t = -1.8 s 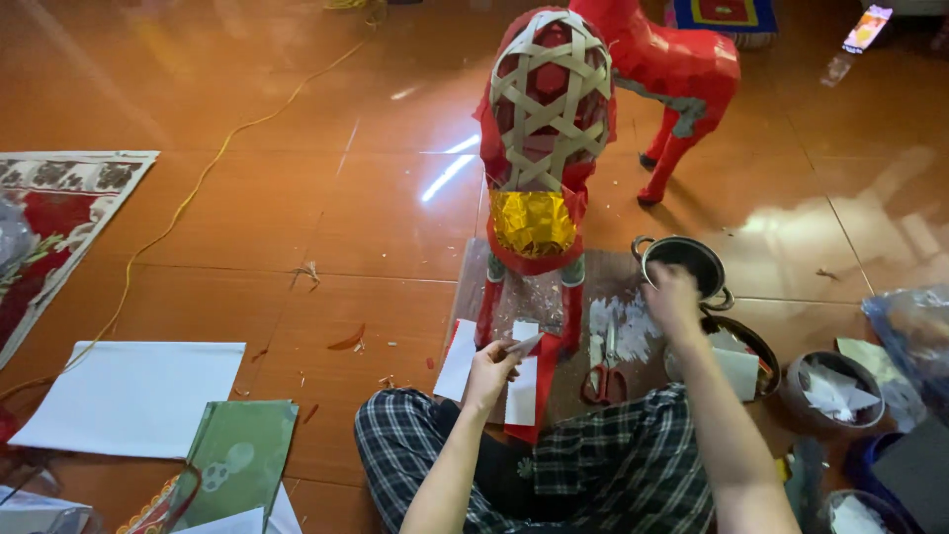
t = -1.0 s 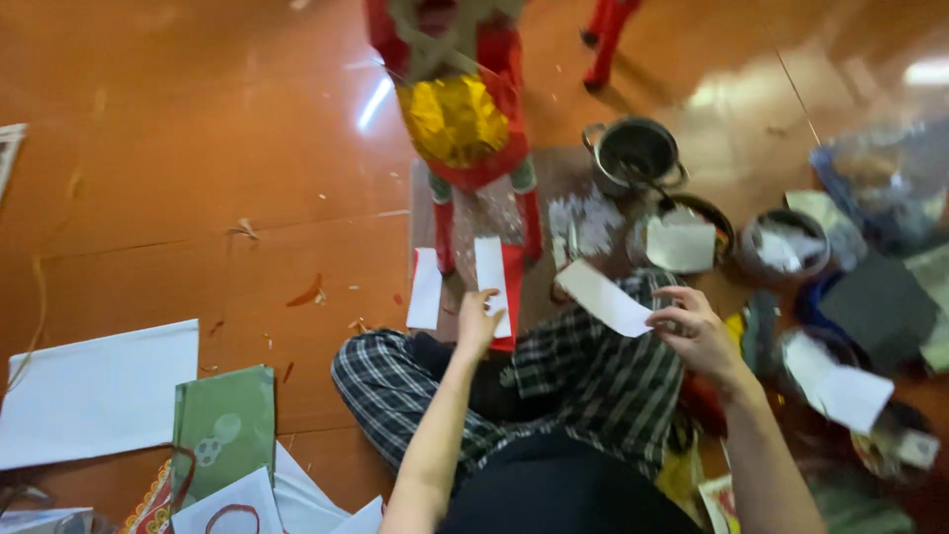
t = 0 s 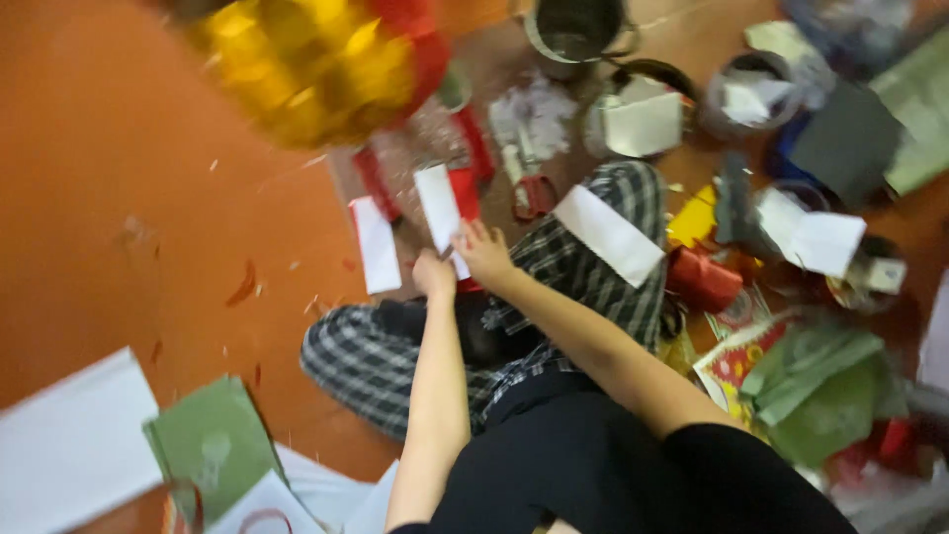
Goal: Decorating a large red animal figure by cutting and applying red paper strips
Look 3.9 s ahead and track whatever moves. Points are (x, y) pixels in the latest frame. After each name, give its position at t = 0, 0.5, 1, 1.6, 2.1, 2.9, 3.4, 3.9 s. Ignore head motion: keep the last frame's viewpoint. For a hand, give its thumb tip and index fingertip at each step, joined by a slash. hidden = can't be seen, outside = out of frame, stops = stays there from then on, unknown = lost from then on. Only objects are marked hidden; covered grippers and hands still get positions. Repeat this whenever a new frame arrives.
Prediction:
red paper strip with white back: (440, 215) (456, 217) (447, 215) (427, 218) (410, 226) (417, 231) (422, 237) (439, 242)
thin wooden glue stick: hidden (585, 38) (538, 66) (489, 239) (420, 204) (476, 303) (416, 212) (536, 161)
left hand: (447, 259)/(437, 257) (451, 255)/(432, 248) (431, 248)/(418, 238) (430, 248)/(433, 237) (435, 256)/(431, 244) (426, 256)/(427, 255) (432, 265)/(430, 263) (414, 259)/(417, 258)
right hand: (468, 253)/(451, 238) (556, 58)/(557, 61) (544, 85)/(542, 83) (519, 279)/(503, 281) (449, 220)/(450, 221) (521, 332)/(516, 323) (440, 238)/(430, 226) (547, 205)/(549, 176)

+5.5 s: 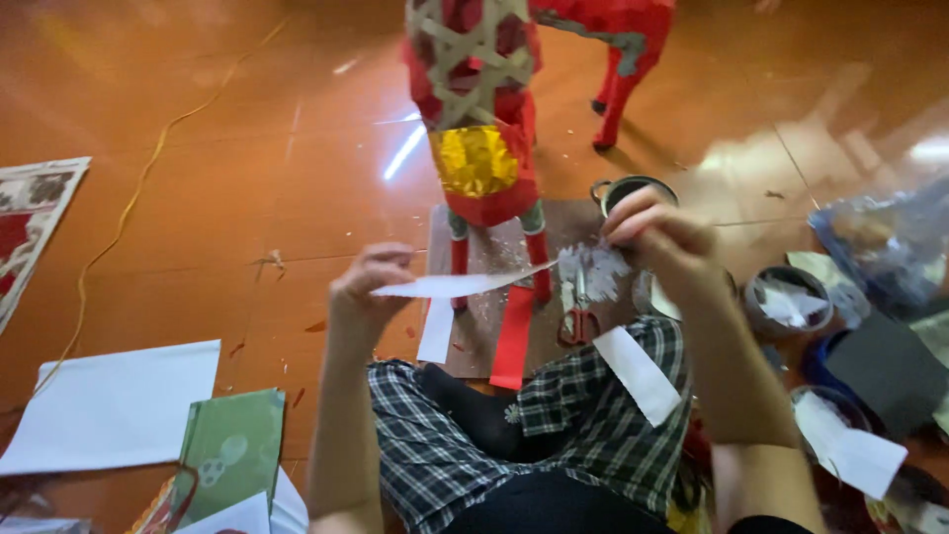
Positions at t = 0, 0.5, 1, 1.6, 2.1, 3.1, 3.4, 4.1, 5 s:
wide red paper strip with white back: (638, 374) (638, 374) (638, 374) (638, 374) (638, 374) (638, 374) (638, 374) (549, 356) (513, 260)

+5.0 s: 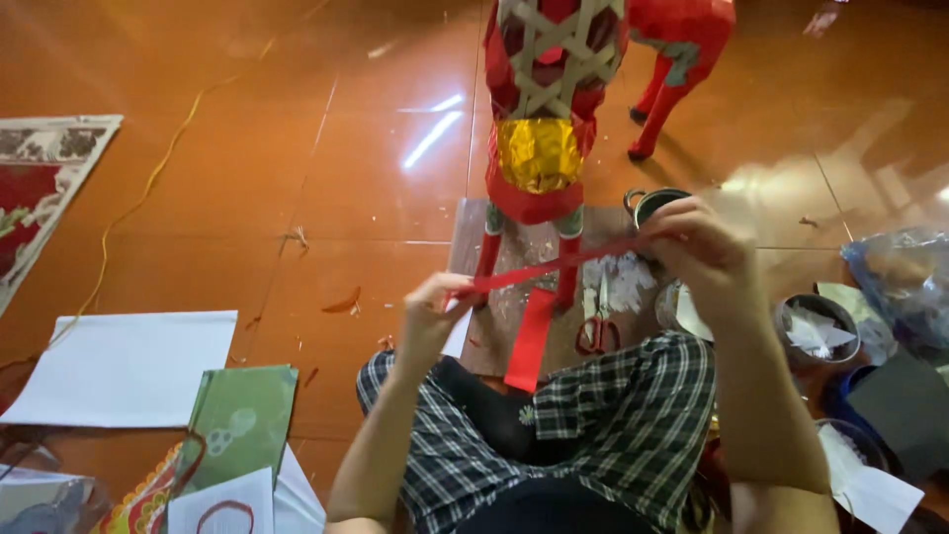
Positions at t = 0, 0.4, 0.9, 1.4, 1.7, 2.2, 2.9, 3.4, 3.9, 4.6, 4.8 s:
wide red paper strip with white back: (552, 267) outside outside outside outside outside hidden hidden (555, 20) stops
red paper strip with white back: (458, 332) (458, 332) (458, 332) (458, 332) (458, 332) (458, 332) (458, 332) (457, 326) (466, 336) (479, 351) (519, 367)
thin wooden glue stick: hidden hidden hidden hidden hidden hidden hidden hidden (669, 262) (636, 379) (612, 410)
left hand: (481, 297)/(478, 289) outside outside outside (485, 29)/outside (486, 45)/outside (478, 214)/(465, 192) (453, 349)/(430, 340) (437, 353)/(425, 354) (488, 378)/(488, 369) (508, 378)/(510, 366)
right hand: (645, 242)/(643, 239) outside outside outside (639, 12)/outside (622, 24)/outside (645, 164)/(611, 135) (591, 329)/(586, 319) (676, 277)/(677, 276) (643, 379)/(636, 368) (612, 401)/(604, 396)

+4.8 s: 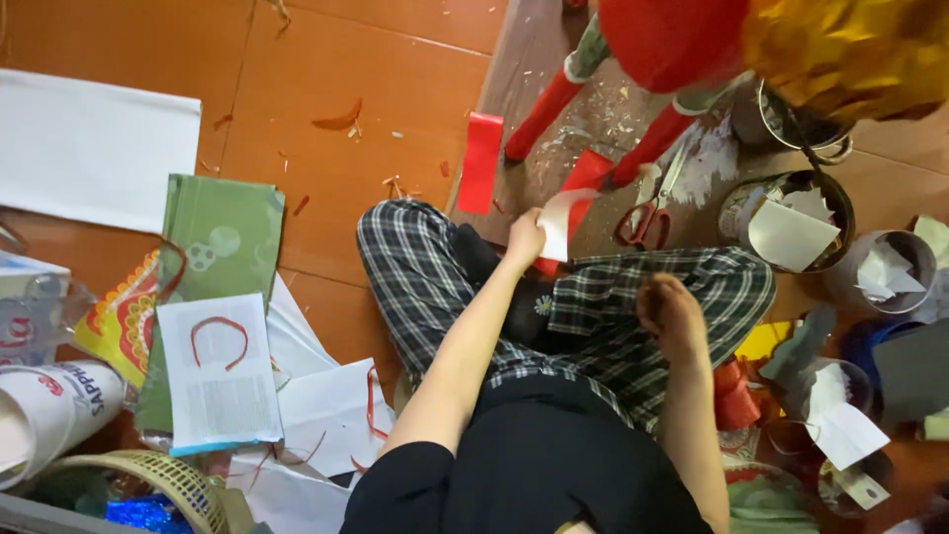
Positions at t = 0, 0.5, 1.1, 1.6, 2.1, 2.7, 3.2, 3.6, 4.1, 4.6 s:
red paper strip with white back: (562, 221) (539, 196) (546, 184) (550, 190) (550, 195) (561, 195) (606, 218) (672, 268) (892, 206) hidden
thin wooden glue stick: (655, 297) (549, 188) (579, 249) (596, 235) (555, 177) (603, 202) (831, 124) hidden hidden hidden
left hand: (543, 224)/(548, 210) (540, 218)/(530, 205) (537, 201)/(536, 203) (537, 206)/(533, 208) (539, 213)/(535, 217) (538, 227)/(549, 218) (581, 208)/(584, 201) (636, 251)/(649, 222) (647, 180)/(654, 163) unknown
right hand: (659, 287)/(652, 279) (580, 223)/(570, 205) (600, 290)/(595, 276) (620, 281)/(614, 258) (574, 226)/(567, 201) (627, 259)/(628, 235) (812, 156)/(826, 131) (681, 256)/(683, 243) outside unknown

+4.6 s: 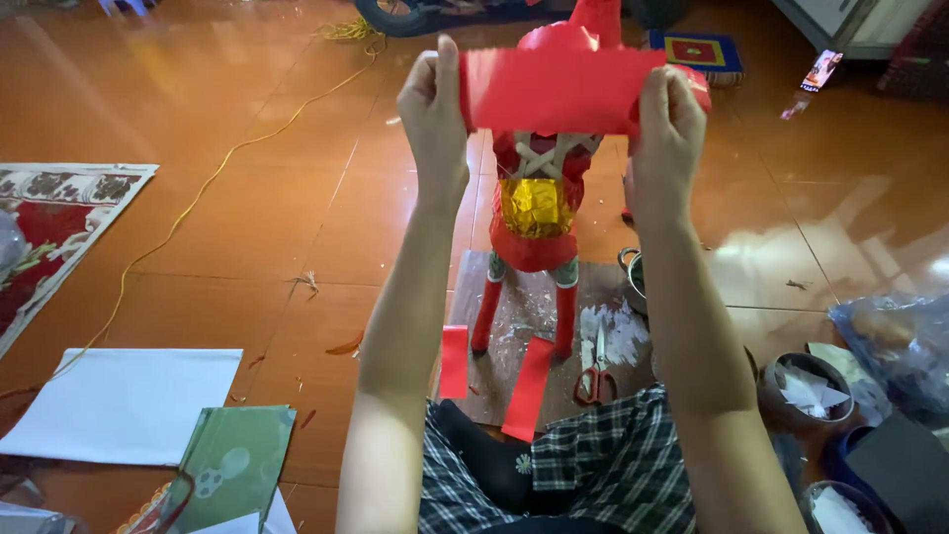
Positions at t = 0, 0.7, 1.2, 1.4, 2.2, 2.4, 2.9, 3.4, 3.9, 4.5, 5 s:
red paper strip with white back: (556, 90) (556, 106) (564, 105) (563, 107) (560, 141) hidden hidden hidden (512, 134) stops
red paper strip with white back: (528, 389) (528, 389) (528, 389) (528, 389) (528, 389) (528, 389) (514, 396) (526, 415) (494, 445) (490, 408) (485, 396)
thin wooden glue stick: hidden hidden hidden hidden hidden hidden hidden hidden (650, 312) (643, 308) (603, 308)
left hand: (442, 51)/(461, 89) (489, 74)/(507, 93) (498, 78)/(506, 107) (504, 83)/(509, 88) (487, 145)/(503, 113) (468, 168)/(498, 153) (455, 384)/(457, 377) (498, 450)/(514, 429) (498, 402)/(498, 404) (496, 412)/(484, 403) (490, 407)/(482, 404)
right hand: (655, 76)/(644, 101) (628, 97)/(604, 102) (625, 96)/(603, 100) (621, 99)/(605, 95) (638, 135)/(599, 131) (617, 163)/(581, 161) (498, 449)/(502, 427) (508, 435)/(516, 429) (644, 330)/(646, 329) (651, 323)/(653, 317) (620, 334)/(615, 326)

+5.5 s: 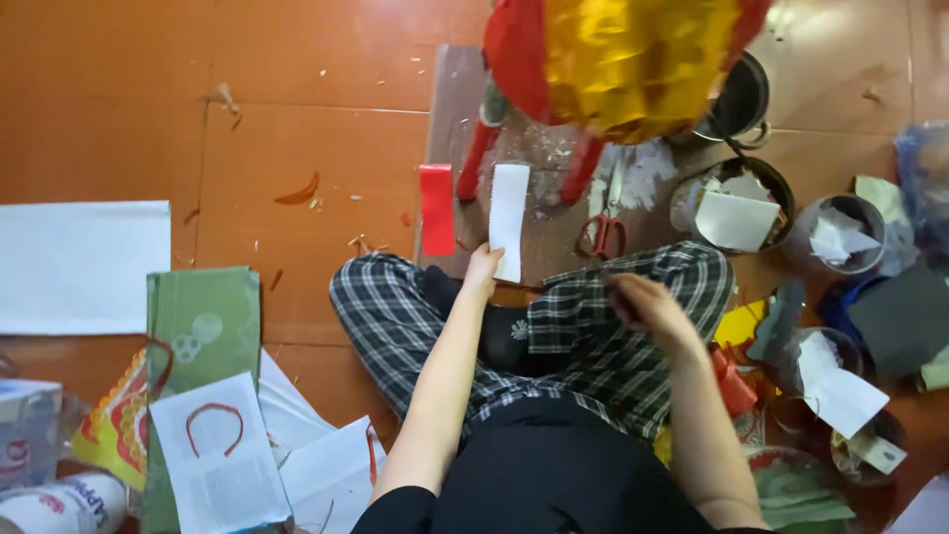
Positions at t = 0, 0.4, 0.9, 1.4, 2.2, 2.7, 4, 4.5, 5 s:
red paper strip with white back: (507, 221) (506, 224) (503, 210) (502, 215) (501, 224) (498, 230) (514, 211) (545, 182) (834, 136)
thin wooden glue stick: (571, 285) (512, 194) (539, 274) (545, 239) (535, 201) (522, 195) hidden hidden hidden
left hand: (507, 239)/(496, 231) (504, 257)/(499, 249) (494, 237)/(493, 244) (493, 239)/(487, 246) (498, 245)/(489, 252) (495, 250)/(489, 255) (511, 229)/(512, 236) (551, 217)/(547, 186) (477, 67)/(462, 41)
right hand: (620, 280)/(613, 269) (541, 235)/(531, 210) (566, 317)/(558, 300) (575, 280)/(568, 258) (551, 234)/(541, 214) (536, 245)/(530, 226) (566, 231)/(567, 216) (558, 226)/(558, 219) outside

